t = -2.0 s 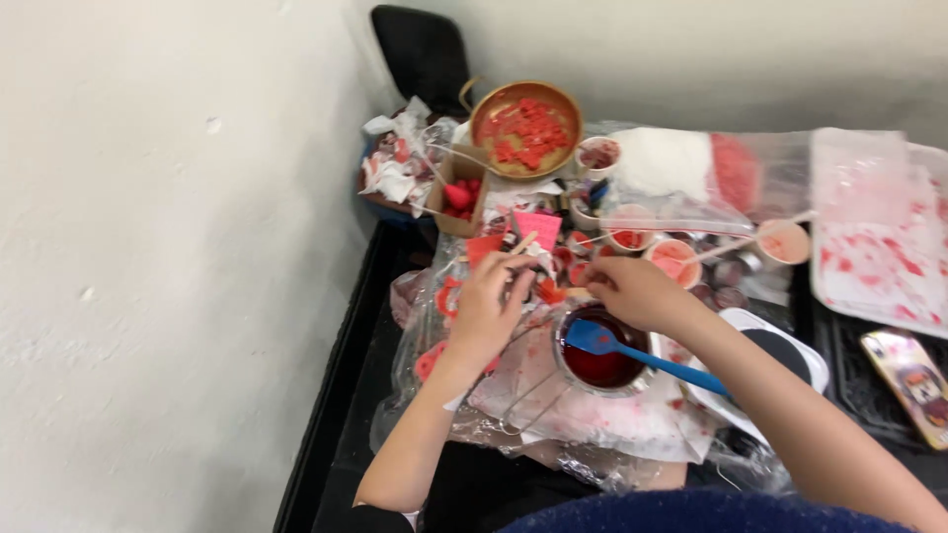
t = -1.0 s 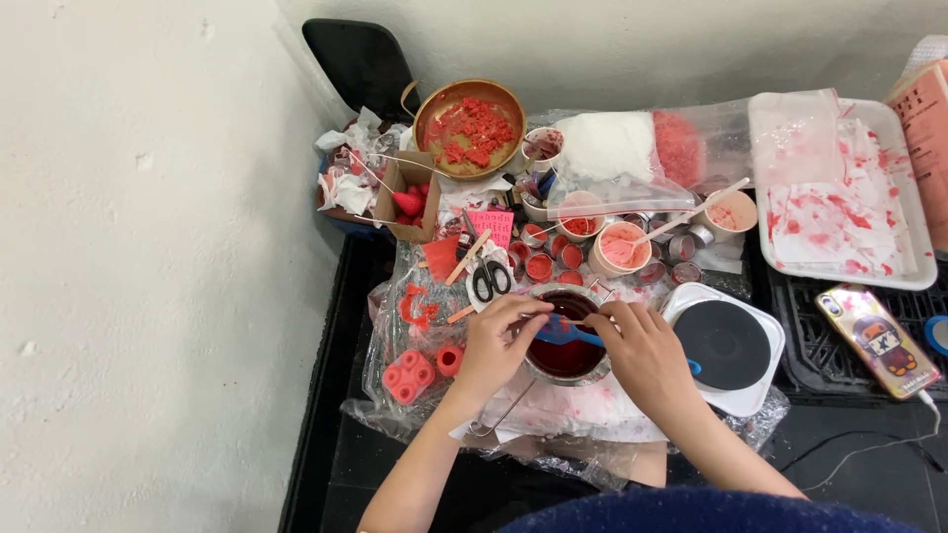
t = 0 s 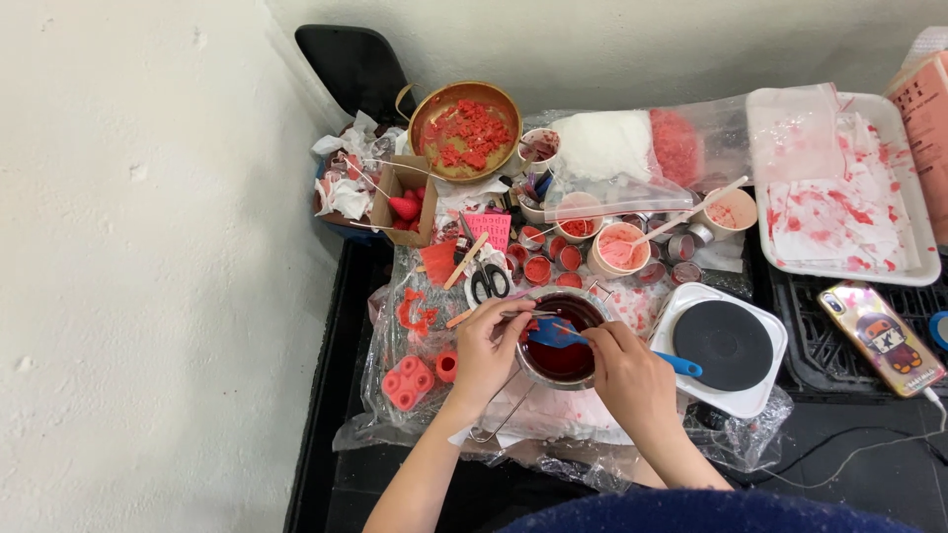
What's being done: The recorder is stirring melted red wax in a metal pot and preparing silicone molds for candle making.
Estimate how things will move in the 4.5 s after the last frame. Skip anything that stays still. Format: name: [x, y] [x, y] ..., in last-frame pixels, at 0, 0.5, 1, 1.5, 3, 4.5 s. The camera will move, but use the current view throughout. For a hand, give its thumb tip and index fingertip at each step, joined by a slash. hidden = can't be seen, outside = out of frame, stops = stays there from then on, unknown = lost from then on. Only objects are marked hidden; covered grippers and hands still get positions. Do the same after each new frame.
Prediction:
wooden craft stick: [572, 333] [582, 325] [584, 327] [578, 320] [549, 295] [446, 286]
left hand: [527, 316]/[531, 305] [532, 332]/[537, 318] [533, 334]/[538, 318] [554, 319]/[550, 317] [552, 317]/[553, 313] [416, 309]/[405, 299]
right hand: [592, 345]/[586, 335] [600, 341]/[598, 329] [604, 340]/[603, 335] [598, 333]/[600, 326] [570, 358]/[577, 346] [471, 280]/[473, 274]

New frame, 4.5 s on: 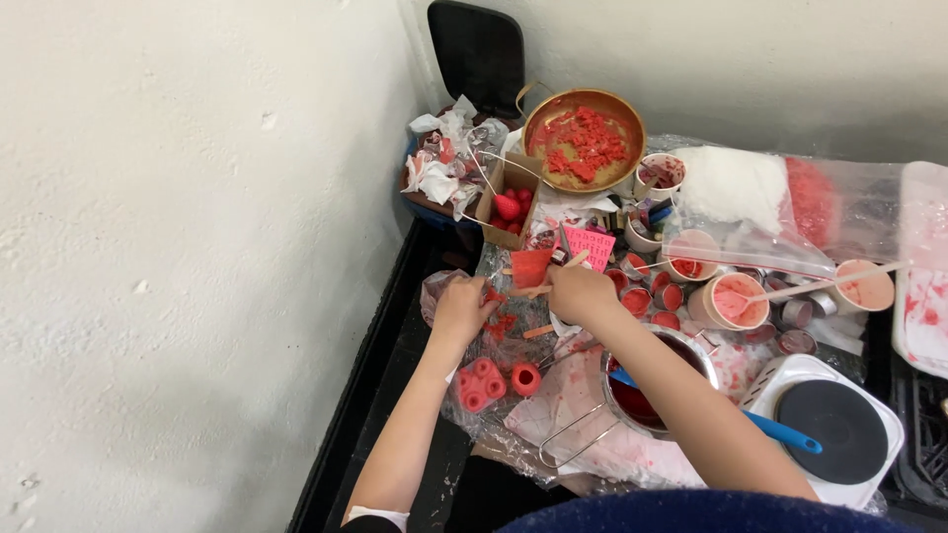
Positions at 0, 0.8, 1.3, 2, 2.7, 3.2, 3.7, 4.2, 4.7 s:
wooden craft stick: [530, 290] [650, 309] [578, 299] [501, 287] [499, 286] [498, 304] [498, 302] [493, 300] [506, 299]
curved red wax scrap: [486, 306] [486, 306] [486, 306] [486, 306] [486, 306] [486, 306] [478, 312] [474, 310] [465, 303]
left hand: [495, 306]/[487, 294] [614, 344]/[598, 338] [513, 297]/[512, 290] [485, 317]/[480, 294] [479, 307]/[480, 296] [471, 324]/[479, 300] [479, 331]/[468, 311] [480, 331]/[468, 307] [471, 307]/[464, 302]
right hand: [559, 291]/[559, 285] [683, 322]/[683, 313] [605, 296]/[612, 291] [519, 277]/[514, 277] [517, 277]/[510, 276] [508, 297]/[501, 296] [507, 296]/[502, 296] [504, 294]/[499, 292] [522, 291]/[518, 290]

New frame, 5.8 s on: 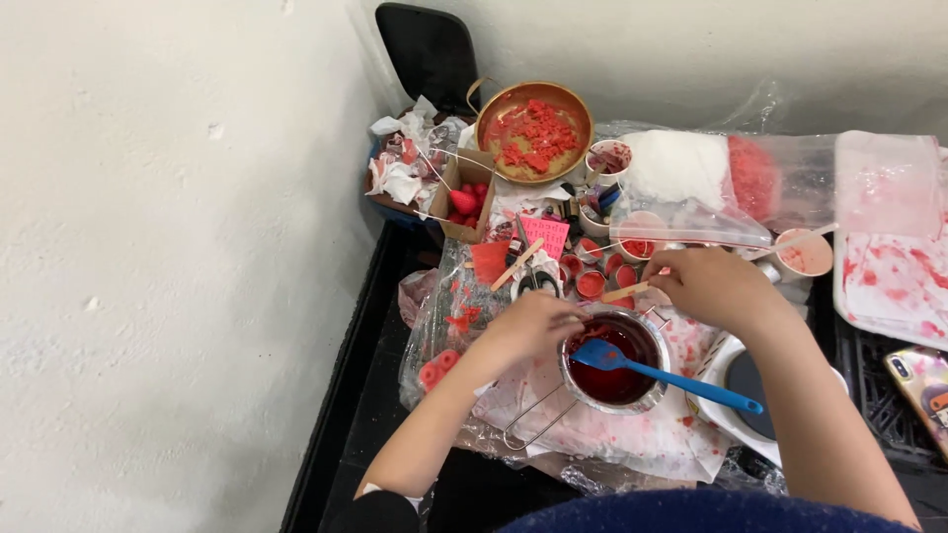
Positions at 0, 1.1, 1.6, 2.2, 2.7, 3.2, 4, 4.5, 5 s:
wooden craft stick: [627, 292] [627, 339] [638, 334] [635, 337] [634, 339] [635, 340] [631, 343] [650, 336] [548, 300]
left hand: [582, 337]/[588, 321] [488, 303]/[486, 295] [574, 356]/[565, 346] [455, 288]/[450, 282] [456, 283]/[452, 280] [459, 296]/[465, 285] [466, 293]/[462, 287] [595, 363]/[605, 354] [498, 308]/[490, 305]
right hand: [655, 282]/[651, 281] [659, 343]/[654, 335] [669, 342]/[664, 333] [667, 345]/[660, 335] [666, 346]/[659, 337] [665, 348]/[659, 339] [662, 350]/[655, 340] [682, 346]/[675, 335] [571, 296]/[570, 291]

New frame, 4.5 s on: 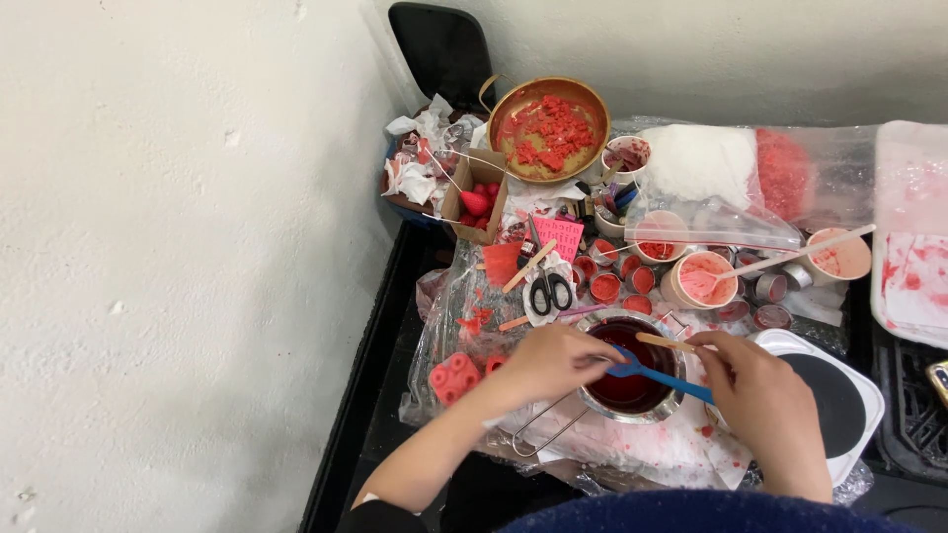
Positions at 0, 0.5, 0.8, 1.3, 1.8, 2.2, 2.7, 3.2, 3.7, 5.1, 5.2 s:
wooden craft stick: [667, 342] [559, 304] [497, 281] [495, 284] [491, 289] [510, 287] [551, 292] [509, 302] [491, 316] [579, 274] [573, 275]
left hand: [608, 370]/[618, 360] [509, 311]/[501, 307] [469, 299]/[466, 285] [469, 303]/[469, 287] [473, 302]/[471, 288] [476, 293]/[477, 288] [624, 365]/[619, 354] [461, 324]/[461, 307] [468, 342]/[470, 316] [613, 346]/[606, 328] [602, 345]/[595, 328]
right hand: [700, 353]/[694, 341] [583, 299]/[582, 294] [508, 274]/[513, 272] [513, 276]/[512, 276] [507, 282]/[507, 284] [527, 279]/[527, 278] [569, 285]/[569, 280] [524, 292]/[520, 290] [508, 306]/[506, 305] [603, 268]/[601, 261] [595, 268]/[593, 266]

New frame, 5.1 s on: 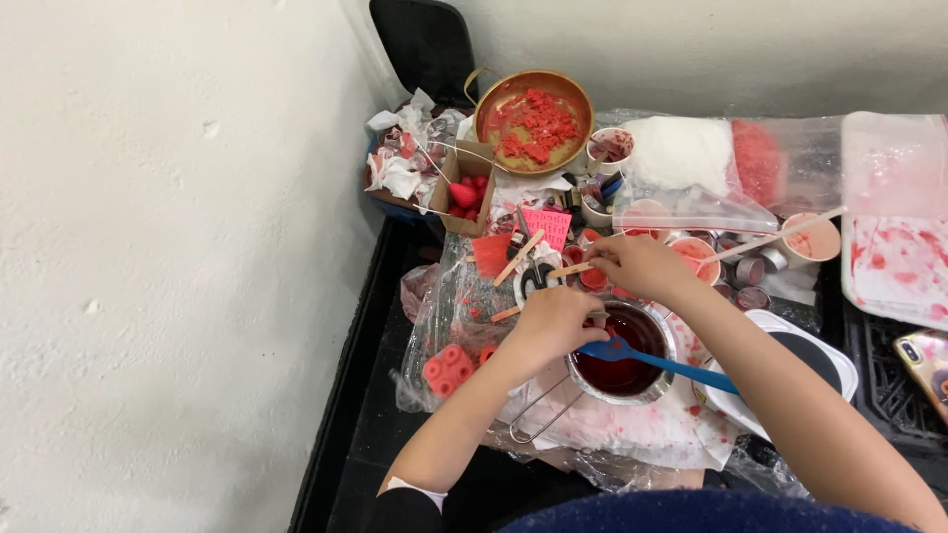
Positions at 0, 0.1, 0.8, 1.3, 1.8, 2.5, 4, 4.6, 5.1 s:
wooden craft stick: [570, 269] [565, 271] [500, 289] [494, 296] [539, 275] [513, 283] [511, 278] [539, 272] [527, 275]
left hand: [605, 339]/[598, 322] [594, 338]/[587, 322] [481, 320]/[467, 305] [472, 311]/[468, 305] [592, 336]/[587, 320] [462, 318]/[459, 299] [477, 306]/[471, 300] [526, 313]/[520, 304] [473, 297]/[474, 288]
right hand: [594, 264]/[591, 258] [586, 264]/[583, 262] [515, 279]/[513, 278] [510, 286]/[505, 284] [557, 266]/[555, 264] [529, 277]/[526, 273] [530, 272]/[528, 267] [557, 265]/[556, 263] [544, 267]/[543, 264]

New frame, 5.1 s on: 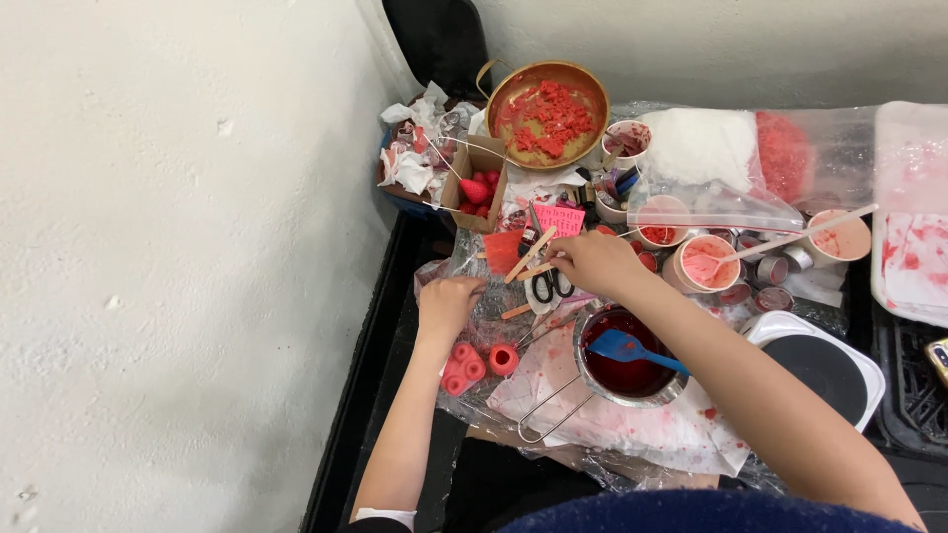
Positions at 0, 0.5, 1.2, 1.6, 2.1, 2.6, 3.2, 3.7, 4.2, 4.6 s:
wooden craft stick: [536, 271] [531, 276] [560, 272] [619, 291] [662, 320] [665, 340] [687, 352] [686, 353] [665, 349] [664, 367]
left hand: [482, 292]/[483, 283] [487, 299]/[486, 294] [502, 290]/[498, 281] [620, 360]/[609, 348] [496, 299]/[494, 289] [490, 302]/[483, 297] [522, 313]/[519, 304] [579, 339]/[579, 322] [486, 284]/[483, 263] [629, 368]/[636, 349]
right hand: [554, 263]/[553, 260] [550, 267]/[547, 263] [582, 264]/[579, 262] [647, 287]/[642, 279] [696, 329]/[689, 320] [698, 357]/[693, 342] [721, 375]/[727, 363] [720, 378]/[719, 362] [705, 379]/[705, 363] [697, 389]/[700, 375]

